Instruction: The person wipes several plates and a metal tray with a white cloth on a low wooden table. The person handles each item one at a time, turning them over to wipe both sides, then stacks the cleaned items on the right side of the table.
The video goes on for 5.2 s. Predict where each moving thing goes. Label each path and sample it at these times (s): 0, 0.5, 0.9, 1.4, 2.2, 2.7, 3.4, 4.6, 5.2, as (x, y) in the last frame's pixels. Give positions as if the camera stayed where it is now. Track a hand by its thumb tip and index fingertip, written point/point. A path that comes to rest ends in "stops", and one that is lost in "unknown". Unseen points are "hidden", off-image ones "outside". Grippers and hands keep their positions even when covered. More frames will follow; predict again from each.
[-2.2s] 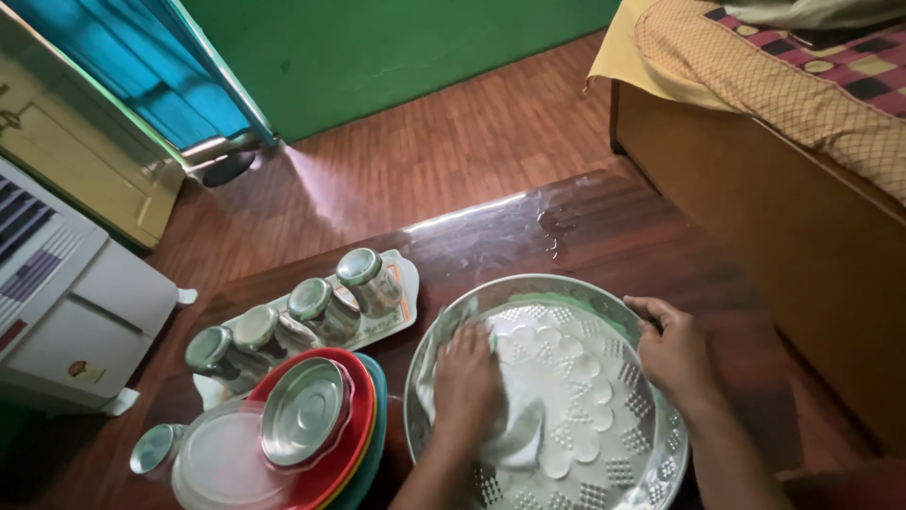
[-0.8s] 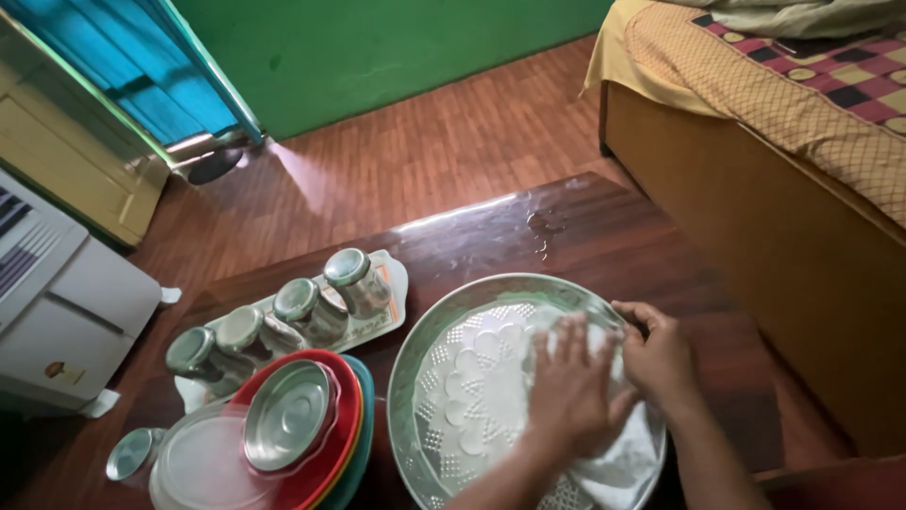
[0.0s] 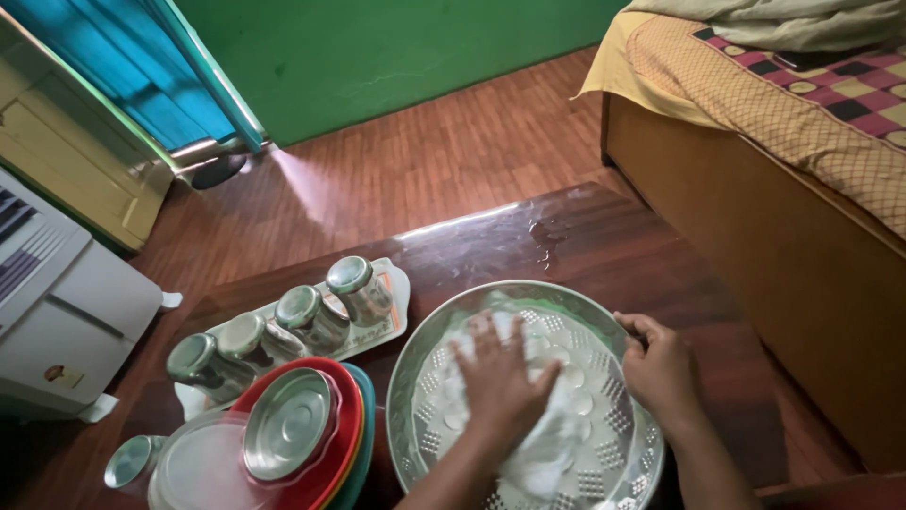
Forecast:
white cloth: (515, 408) (520, 455) (508, 402) (524, 454) (597, 443) (490, 406) (543, 454) (572, 386) (474, 475)
left hand: (559, 363)/(513, 317) (588, 507)/(577, 437) (547, 360)/(507, 316) (594, 486)/(578, 420) (637, 453)/(630, 390) (534, 378)/(497, 329) (606, 493)/(592, 411) (615, 374)/(594, 315) (531, 475)/(500, 401)
right hand: (630, 337)/(618, 315) (631, 338)/(620, 314) (633, 335)/(621, 313) (633, 337)/(622, 313) (637, 337)/(626, 312) (636, 339)/(624, 314) (637, 338)/(624, 313) (637, 333)/(625, 313) (649, 336)/(631, 314)

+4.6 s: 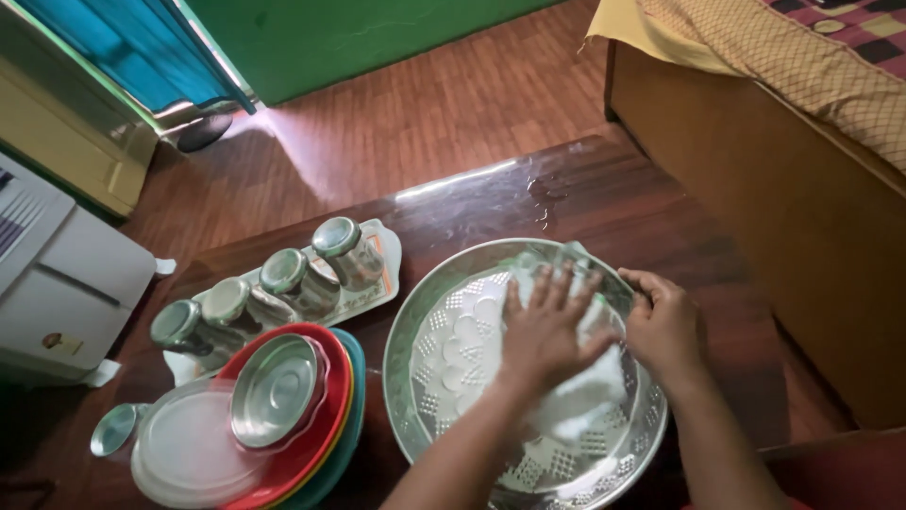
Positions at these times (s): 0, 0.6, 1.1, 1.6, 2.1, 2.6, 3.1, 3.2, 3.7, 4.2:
white cloth: (569, 347) (467, 437) (579, 375) (467, 378) (581, 417) (509, 332) (549, 432) (576, 416) (504, 415) (506, 422)
large round embossed metal tray: (525, 375) (532, 379) (527, 377) (528, 371) (532, 371) (527, 366) (528, 368) (528, 370) (530, 376) (515, 391)
left hand: (613, 334)/(593, 274) (525, 437)/(494, 364) (636, 363)/(619, 301) (512, 352)/(486, 301) (639, 427)/(624, 360) (550, 307)/(529, 263) (611, 440)/(578, 365) (639, 425)/(611, 349) (554, 426)/(532, 357) (496, 467)/(462, 377)
right hand: (637, 291)/(626, 271) (650, 295)/(631, 272) (638, 297)/(627, 275) (641, 294)/(628, 271) (645, 294)/(635, 273) (641, 295)/(632, 273) (642, 297)/(629, 273) (645, 301)/(630, 275) (643, 313)/(645, 284) (483, 421)/(480, 362)

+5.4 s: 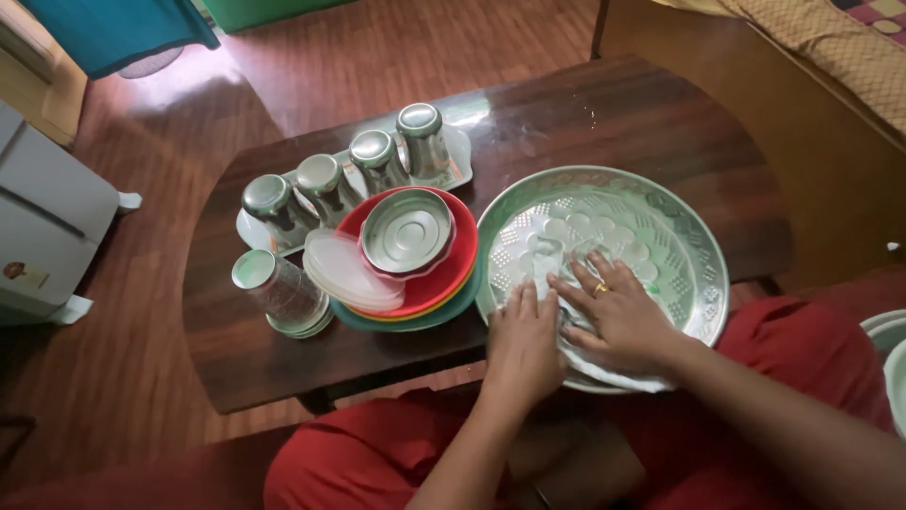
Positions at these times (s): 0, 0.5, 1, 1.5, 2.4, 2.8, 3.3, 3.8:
white cloth: (587, 320) (592, 272) (622, 282) (588, 308) (645, 268) (576, 271) (639, 249) (578, 286)
large round embossed metal tray: (602, 279) (602, 278) (602, 279) (599, 275) (602, 268) (598, 266) stops
left hand: (554, 347)/(546, 287) (543, 311)/(523, 272) (516, 297)/(511, 258) (519, 292)/(511, 254) (518, 288)/(513, 249) (521, 287)/(513, 250) (517, 288)/(512, 250) (550, 262)/(502, 237)
right hand: (567, 331)/(551, 272) (554, 255)/(560, 208) (589, 257)/(607, 218) (566, 311)/(556, 260) (592, 255)/(606, 206) (537, 268)/(537, 223) (610, 228)/(620, 204) (537, 306)/(526, 255)

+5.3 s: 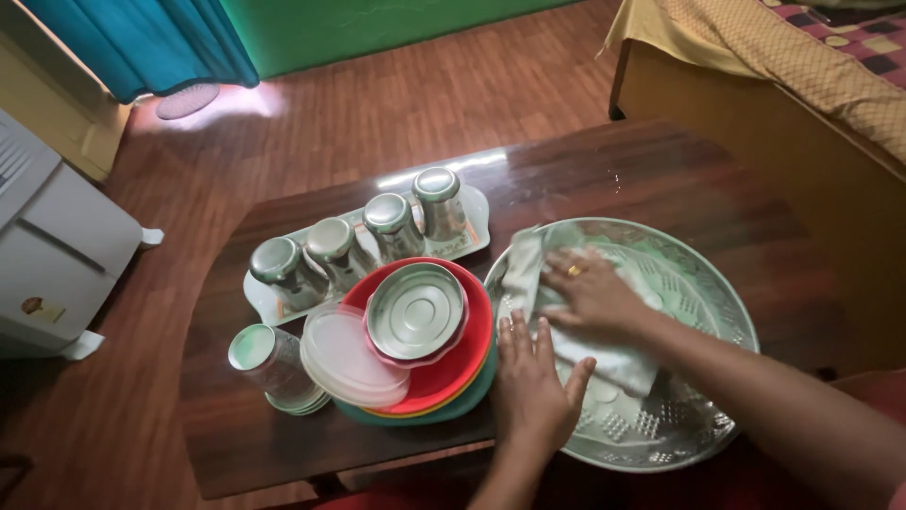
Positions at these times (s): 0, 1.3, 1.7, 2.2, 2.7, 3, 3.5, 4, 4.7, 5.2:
white cloth: (578, 315) (633, 299) (685, 374) (613, 305) (586, 347) (635, 305) (621, 410) (611, 393) (579, 316) (636, 428)
large round embossed metal tray: (621, 343) (629, 348) (633, 359) (634, 357) (629, 353) (627, 353) (634, 362) (634, 357) stops
left hand: (590, 359)/(537, 318) (590, 357)/(542, 318) (580, 367)/(543, 328) (579, 370)/(559, 339) (576, 356)/(539, 326) (580, 354)/(543, 330) (574, 352)/(539, 316) (577, 353)/(542, 316) (587, 359)/(541, 307) (592, 358)/(548, 305)
right hand: (544, 317)/(538, 269) (586, 293)/(590, 253) (652, 371)/(674, 321) (583, 294)/(589, 277) (550, 362)/(533, 325) (592, 307)/(592, 257) (590, 444)/(555, 405) (568, 404)/(550, 335) (550, 321)/(553, 281) (619, 452)/(608, 435)

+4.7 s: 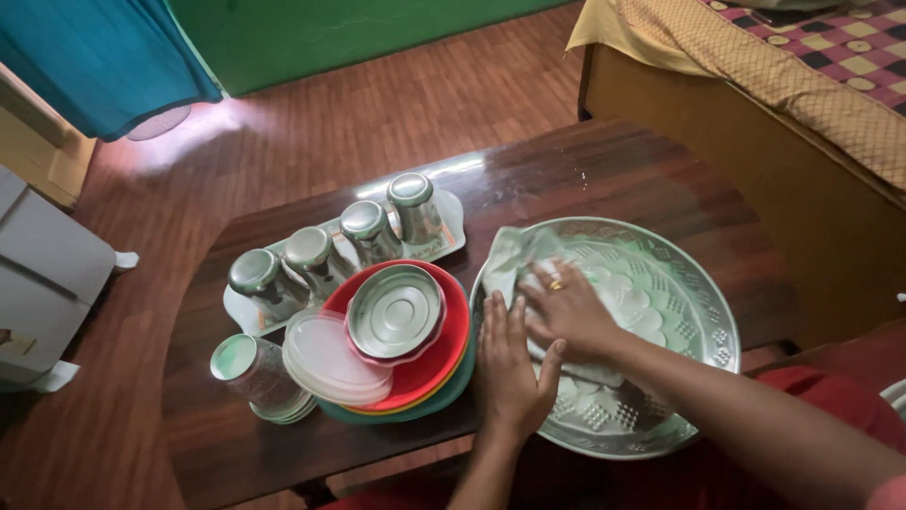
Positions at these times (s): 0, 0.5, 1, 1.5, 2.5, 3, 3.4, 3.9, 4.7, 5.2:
white cloth: (552, 305) (608, 404) (563, 299) (655, 343) (596, 292) (600, 290) (542, 329) (665, 382) (544, 329) (591, 370)
left hand: (560, 343)/(515, 297) (563, 342)/(521, 295) (575, 351)/(525, 302) (567, 345)/(517, 306) (553, 337)/(521, 311) (536, 340)/(501, 303) (537, 327)/(494, 299) (533, 327)/(494, 301) (527, 328)/(490, 298) (526, 327)/(497, 298)
right hand: (526, 311)/(527, 273) (594, 428)/(583, 413) (536, 304)/(521, 262) (642, 375)/(648, 295) (567, 304)/(586, 261) (570, 294)/(604, 249) (515, 344)/(501, 297) (679, 418)/(646, 415) (527, 350)/(504, 309) (567, 399)/(526, 376)

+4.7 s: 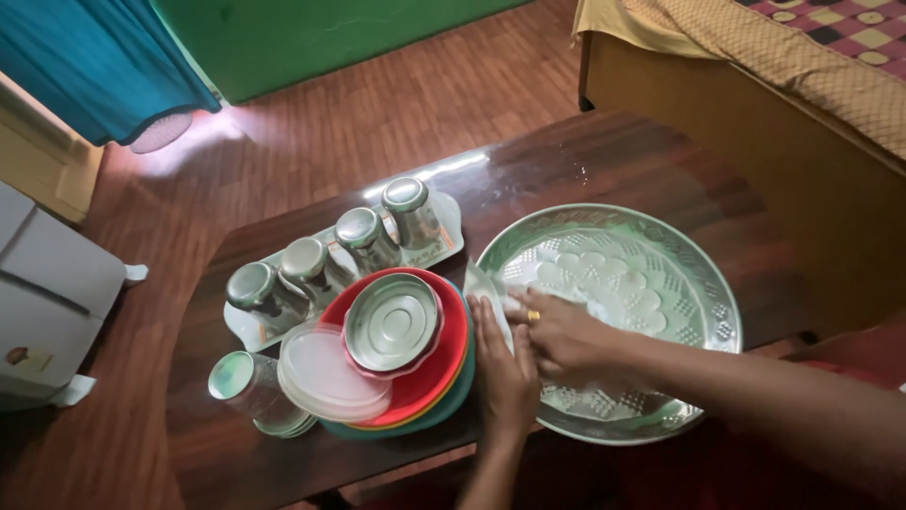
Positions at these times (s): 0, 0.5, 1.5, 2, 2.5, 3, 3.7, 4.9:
white cloth: (541, 329) (589, 369) (614, 371) (593, 371) (579, 349) (582, 329) (626, 301) (581, 364)
right hand: (524, 350)/(500, 309) (566, 400)/(524, 378) (581, 398)/(541, 333) (553, 408)/(519, 355) (540, 369)/(521, 312) (546, 338)/(539, 283) (580, 298)/(604, 247) (548, 386)/(527, 359)

